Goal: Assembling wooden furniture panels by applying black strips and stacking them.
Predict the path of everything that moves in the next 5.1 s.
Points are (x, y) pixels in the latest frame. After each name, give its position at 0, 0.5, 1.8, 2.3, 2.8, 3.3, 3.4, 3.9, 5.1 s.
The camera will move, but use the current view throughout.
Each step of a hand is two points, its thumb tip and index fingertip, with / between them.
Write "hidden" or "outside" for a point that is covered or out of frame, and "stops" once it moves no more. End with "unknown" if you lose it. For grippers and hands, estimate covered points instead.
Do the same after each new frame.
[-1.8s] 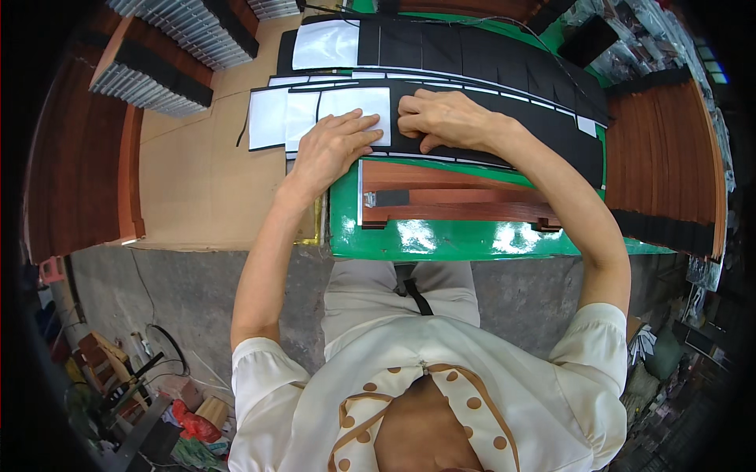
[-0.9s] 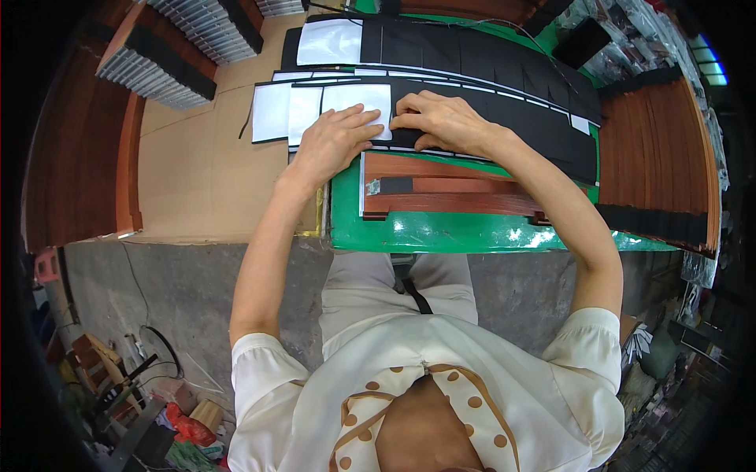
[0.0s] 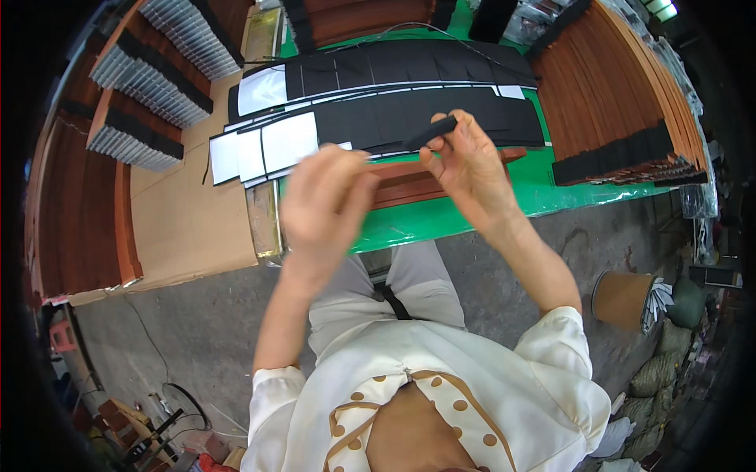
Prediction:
black adhesive strip: (430, 132) (487, 195) (498, 153) (497, 153) (506, 152) (504, 152) (503, 152) (499, 153) hidden
left hand: (352, 172)/(347, 153) (464, 205)/(476, 197) (489, 162)/(487, 151) (489, 162)/(486, 150) (492, 162)/(490, 149) (494, 160)/(489, 150) (493, 159)/(489, 149) (495, 163)/(502, 154) (307, 229)/(293, 208)
right hand: (460, 126)/(452, 121) (520, 198)/(512, 179) (507, 161)/(505, 148) (505, 160)/(502, 148) (517, 154)/(515, 136) (514, 156)/(513, 145) (513, 155)/(512, 145) (511, 149)/(507, 139) (519, 177)/(522, 162)

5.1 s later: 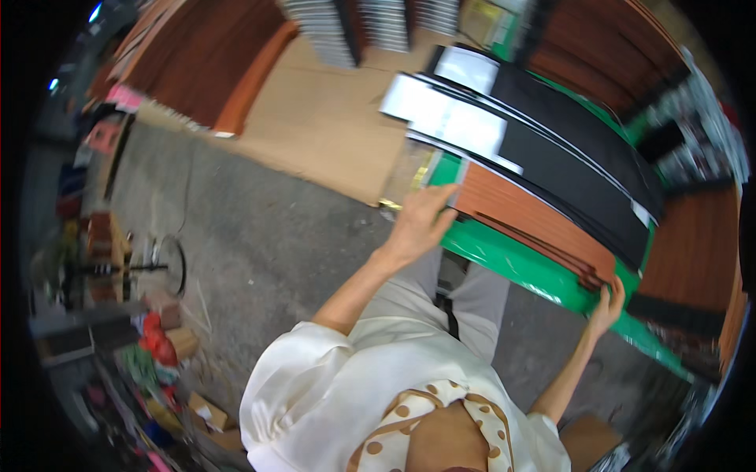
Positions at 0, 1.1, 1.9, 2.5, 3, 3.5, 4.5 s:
reddish wooden panel: (252, 80) (246, 113) (554, 237) (548, 216) (531, 223) stops
left hand: (442, 211)/(445, 186) (214, 175)/(234, 171) (463, 221)/(460, 210) (478, 191)/(480, 166) (468, 103)/(476, 91) (470, 106)/(476, 93) (466, 97)/(473, 85)
right hand: (605, 286)/(614, 275) (583, 252)/(580, 244) (589, 249)/(589, 233) (582, 238)/(590, 216) (519, 113)/(509, 104) (499, 104)/(487, 98) (518, 94)/(522, 91)

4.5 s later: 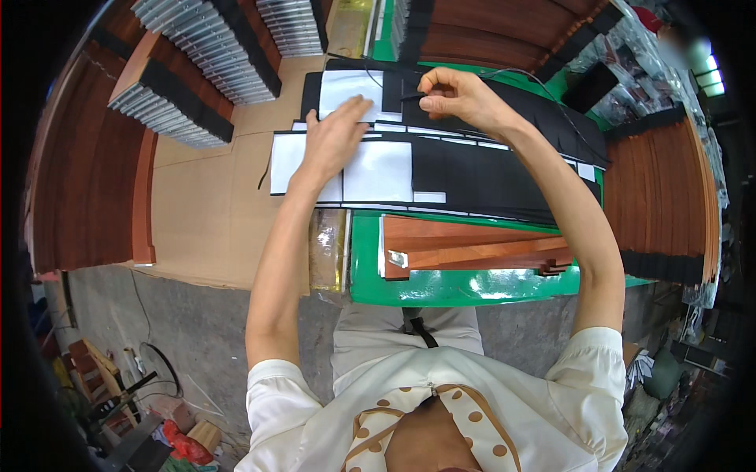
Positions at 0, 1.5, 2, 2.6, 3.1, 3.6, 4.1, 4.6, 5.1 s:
reddish wooden panel: (475, 253) (537, 249) (524, 248) (524, 250) (525, 251) (516, 248) (490, 240) stops
black adhesive strip: (412, 98) (445, 264) (424, 256) (423, 255) (425, 255) (421, 254) (428, 255) stops
black adhesive strip: hidden hidden hidden hidden hidden hidden (423, 181) (420, 173) (548, 238)
left hand: (361, 123)/(365, 105) (405, 268)/(392, 230) (410, 257)/(406, 236) (410, 258)/(403, 237) (407, 255)/(404, 235) (400, 258)/(403, 235) (396, 195)/(410, 186) (392, 192)/(404, 188) (459, 221)/(464, 201)
right hand: (421, 106)/(425, 98) (454, 265)/(450, 249) (437, 255)/(429, 238) (434, 256)/(427, 239) (441, 256)/(441, 235) (437, 253)/(438, 239) (435, 187)/(438, 173) (435, 177)/(436, 173) (548, 228)/(546, 227)

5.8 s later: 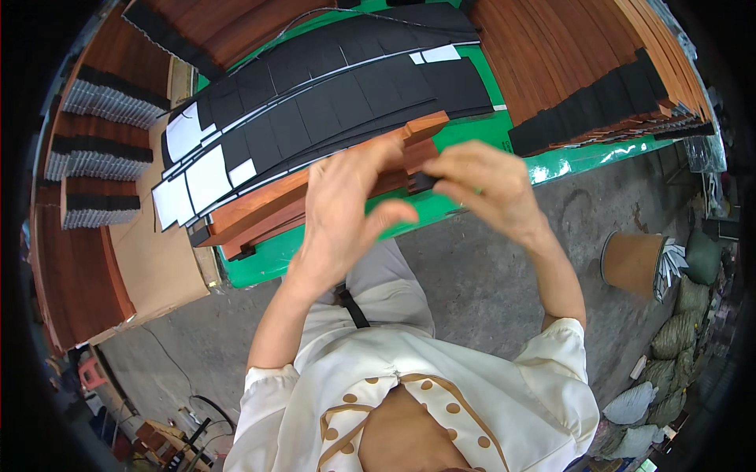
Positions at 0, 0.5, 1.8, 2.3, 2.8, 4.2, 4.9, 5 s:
reddish wooden panel: (301, 186) (309, 183) (314, 181) (314, 179) (319, 179) (295, 191) (255, 212) (255, 212)
black adhesive strip: (198, 236) (197, 240) (197, 238) (196, 238) (199, 236) (232, 231) (256, 245) (256, 245)
black adhesive strip: (423, 181) (417, 122) (413, 125) (412, 127) (424, 122) (423, 136) hidden hidden
left hand: (417, 208)/(400, 165) (407, 141)/(396, 127) (404, 140)/(397, 122) (405, 142)/(399, 124) (409, 138)/(399, 125) (200, 250)/(208, 234) (149, 297)/(136, 296) (141, 301)/(126, 310)
right hand: (437, 191)/(429, 168) (431, 127)/(421, 113) (427, 130)/(418, 116) (429, 130)/(419, 112) (442, 125)/(436, 112) (469, 111)/(461, 106) (501, 129)/(507, 113) (496, 124)/(499, 110)

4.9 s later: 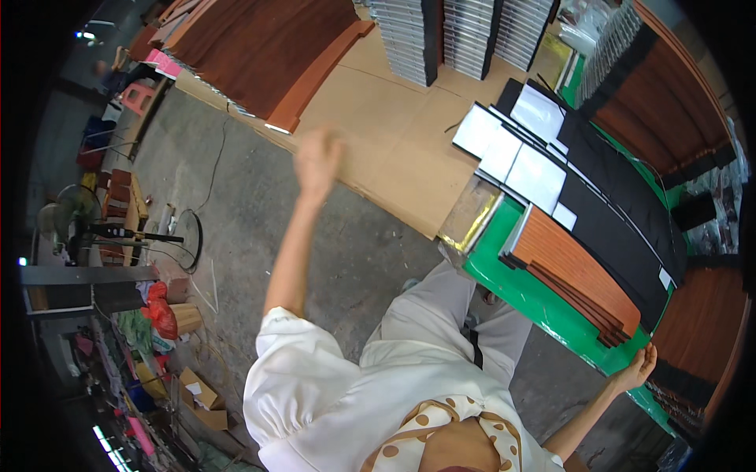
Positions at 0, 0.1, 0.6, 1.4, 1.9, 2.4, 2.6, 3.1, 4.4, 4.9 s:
reddish wooden panel: (314, 73) (319, 73) (313, 112) (593, 306) (596, 273) stops
black adhesive strip: hidden hidden hidden hidden hidden (562, 205) (562, 205) (558, 202) (552, 304) (563, 330)
left hand: (339, 146)/(328, 128) (308, 130)/(283, 116) (279, 159)/(297, 160) (505, 291)/(505, 255) (527, 245)/(525, 226) (531, 205)/(549, 206) (532, 208)/(549, 213) (528, 205)/(546, 214) (539, 313)/(546, 293) (549, 333)/(567, 319)
right hand: (643, 349)/(652, 343) (646, 346)/(654, 340) (640, 328)/(641, 321) (619, 316)/(627, 307) (617, 299)/(627, 288) (589, 226)/(591, 215) (565, 215)/(571, 207) (567, 213)/(569, 209) (563, 321)/(570, 316) (566, 342)/(579, 327)

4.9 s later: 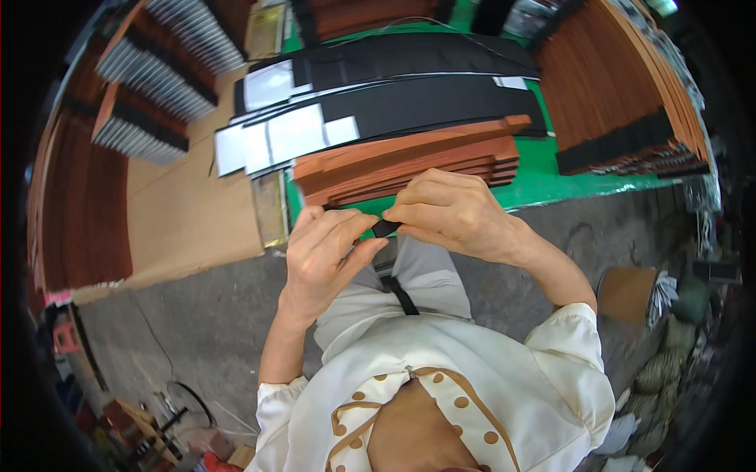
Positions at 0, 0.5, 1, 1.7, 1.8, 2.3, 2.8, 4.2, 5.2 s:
reddish wooden panel: (413, 144) (404, 151) (402, 160) (400, 161) (401, 161) (403, 160) (403, 160) (400, 161) (409, 140)
black adhesive strip: (385, 228) (527, 118) (507, 119) (503, 120) (504, 121) (504, 120) (504, 121) (519, 118) (501, 135)
left hand: (380, 242)/(372, 218) (502, 137)/(498, 117) (496, 133)/(490, 121) (495, 133)/(488, 120) (495, 133)/(488, 119) (495, 132)/(493, 118) (496, 131)/(494, 119) (495, 128)/(502, 121) (299, 159)/(287, 148)
right hand: (410, 231)/(397, 211) (533, 127)/(530, 114) (516, 126)/(511, 116) (513, 125)/(509, 115) (513, 125)/(508, 116) (513, 126)/(508, 116) (512, 127)/(507, 116) (508, 114)/(514, 112) (509, 130)/(500, 126)

